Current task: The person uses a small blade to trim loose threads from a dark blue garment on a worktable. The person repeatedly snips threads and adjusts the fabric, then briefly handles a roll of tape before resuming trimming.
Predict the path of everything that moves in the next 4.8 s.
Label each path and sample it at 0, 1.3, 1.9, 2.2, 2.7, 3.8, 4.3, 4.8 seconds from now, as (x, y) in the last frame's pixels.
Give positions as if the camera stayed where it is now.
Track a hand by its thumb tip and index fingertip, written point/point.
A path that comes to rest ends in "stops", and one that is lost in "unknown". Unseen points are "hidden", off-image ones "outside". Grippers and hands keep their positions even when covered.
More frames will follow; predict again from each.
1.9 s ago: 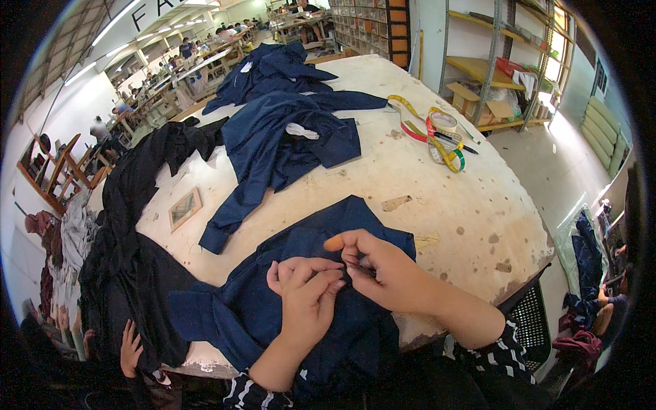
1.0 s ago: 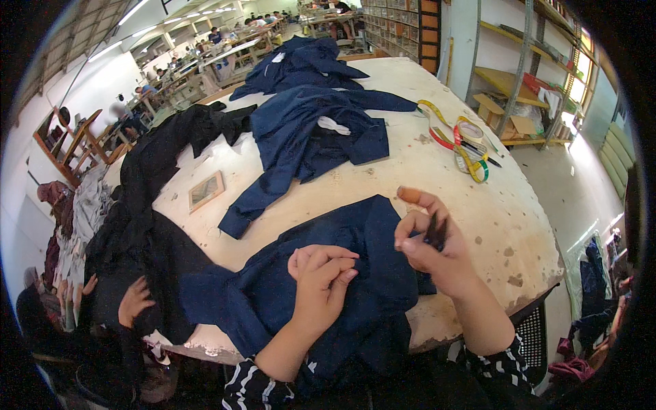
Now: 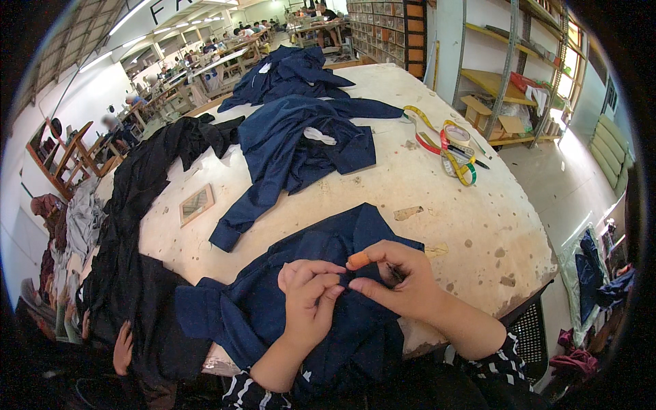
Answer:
small black thread snips: (394, 274) (376, 276) (376, 276) (377, 276) (383, 262) (393, 285) (395, 288) (398, 290)
left hand: (343, 285)/(341, 284) (338, 283)/(336, 283) (338, 283)/(339, 280) (338, 288)/(336, 281) (336, 289)/(325, 272) (338, 301)/(335, 311) (337, 302)/(339, 310) (334, 309)/(330, 320)
right hand: (355, 288)/(355, 264) (365, 288)/(374, 275) (360, 285)/(367, 271) (354, 285)/(359, 267) (358, 272)/(354, 271) (378, 285)/(374, 281) (372, 287)/(383, 285) (372, 285)/(389, 287)

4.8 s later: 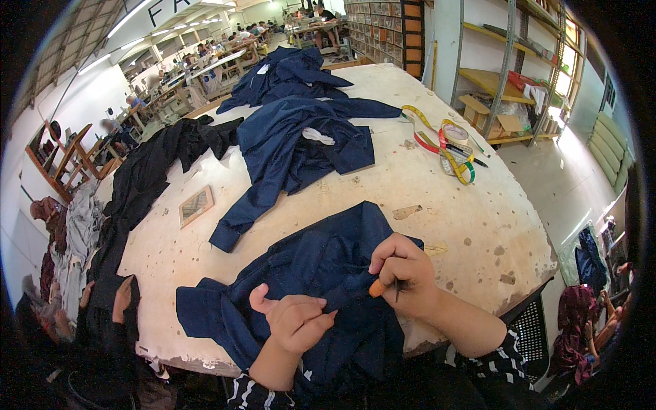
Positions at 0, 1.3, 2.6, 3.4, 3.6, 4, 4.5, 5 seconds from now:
small black thread snips: (397, 288) (363, 269) (363, 293) (363, 295) (363, 295) (388, 287) (364, 295) (362, 294)
left hand: (333, 308)/(329, 319) (345, 291)/(336, 288) (340, 288)/(333, 286) stops
right hand: (371, 284)/(388, 285) (337, 277)/(338, 259) (344, 301)/(365, 302) (344, 302)/(365, 304) (343, 302)/(365, 303) (359, 289)/(375, 294) (345, 302)/(365, 302) (342, 302)/(363, 302)

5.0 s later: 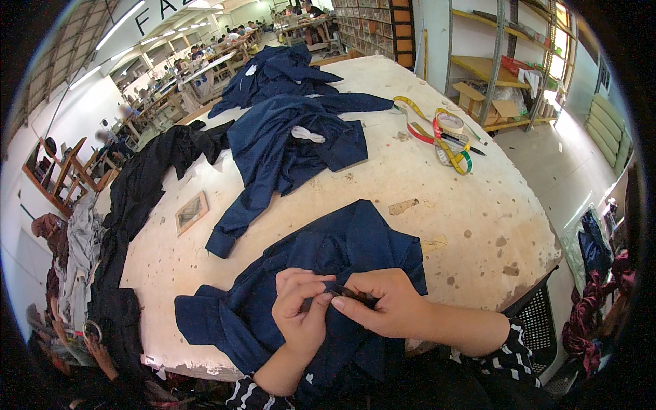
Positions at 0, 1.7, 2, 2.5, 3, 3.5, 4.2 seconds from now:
small black thread snips: (357, 296) (384, 303) (378, 279) (396, 223) (361, 282) (393, 236) (379, 256)
left hand: (334, 289)/(327, 288) (336, 294)/(329, 291) (340, 290)/(334, 286) (342, 284)/(338, 278) (341, 284)/(337, 280) (333, 284)/(331, 278) (335, 282)/(336, 282)
right hand: (336, 306)/(359, 304) (350, 289)/(367, 296) (356, 288)/(361, 274) (372, 229)/(380, 218) (351, 283)/(353, 264) (378, 234)/(369, 239) (349, 265)/(349, 256)

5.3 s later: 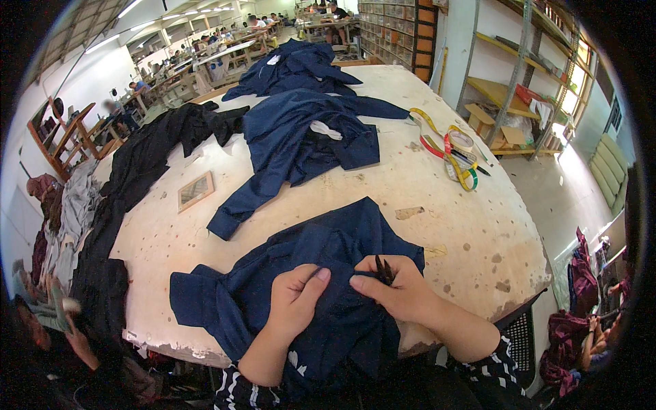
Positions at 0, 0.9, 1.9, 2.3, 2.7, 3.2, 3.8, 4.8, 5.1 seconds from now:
dark blue shirt: (312, 289) (313, 289) (314, 289) (320, 287) (320, 287) (319, 286) (318, 287) (315, 298) (313, 305)
small black thread snips: (384, 273) (381, 273) (396, 281) (368, 297) (368, 296) (366, 296) (373, 292) (418, 240) (389, 310)
left hand: (323, 272)/(322, 288) (350, 287)/(350, 271) (339, 280)/(332, 283) (343, 286)/(334, 288) (343, 288)/(333, 288) (341, 288)/(334, 289) (341, 287)/(333, 286) (337, 293)/(332, 289) (349, 324)/(346, 320)
right hand: (351, 284)/(351, 282) (360, 279)/(361, 273) (374, 290)/(380, 283) (353, 306)/(374, 302) (351, 305)/(370, 302) (350, 304)/(369, 302) (350, 298)/(370, 297) (391, 245)/(394, 241) (370, 308)/(374, 298)

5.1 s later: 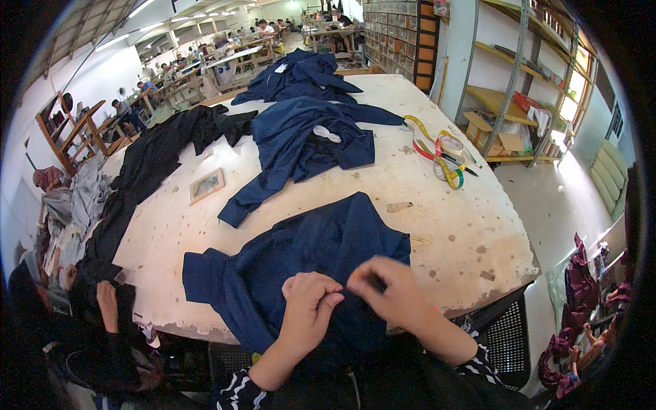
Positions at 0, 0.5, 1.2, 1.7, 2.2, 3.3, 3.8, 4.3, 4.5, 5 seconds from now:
small black thread snips: (375, 282) (377, 298) (376, 290) (408, 254) (372, 291) (398, 259) (385, 273) (389, 282) (393, 281) (367, 284)
left hand: (340, 295)/(338, 291) (343, 301)/(343, 299) (342, 291)/(341, 289) (332, 280)/(328, 279) (338, 286)/(332, 286) (349, 291)/(346, 288) (331, 278)/(340, 280) (346, 286)/(348, 286) (347, 290)/(351, 289) (335, 285)/(351, 285)
right hand: (358, 279)/(362, 272) (359, 305)/(361, 293) (356, 296)/(361, 283) (405, 242)/(390, 241) (362, 301)/(373, 285) (371, 277)/(369, 255) (362, 276)/(359, 281) (362, 288)/(359, 291) (363, 289)/(362, 287) (345, 299)/(353, 280)

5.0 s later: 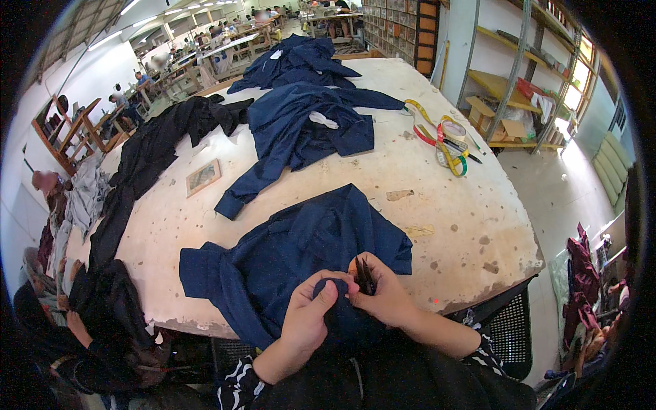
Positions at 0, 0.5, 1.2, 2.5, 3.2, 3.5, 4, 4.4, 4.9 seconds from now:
small black thread snips: (365, 279) (371, 293) (363, 300) (372, 291) (369, 293) (387, 282) (380, 293) (418, 215) (377, 273)
left hand: (330, 282)/(347, 281) (320, 279)/(343, 289) (319, 283)/(342, 291) (323, 277)/(343, 287) (326, 279)/(345, 285) (335, 278)/(354, 286) (336, 285)/(340, 285) (326, 275)/(334, 272) (341, 289)/(332, 279)
right hand: (342, 294)/(351, 274) (357, 303)/(370, 291) (348, 308)/(367, 298) (353, 298)/(366, 291) (353, 300)/(370, 294) (360, 288)/(369, 285) (354, 301)/(361, 286) (382, 225)/(386, 214) (349, 287)/(353, 279)

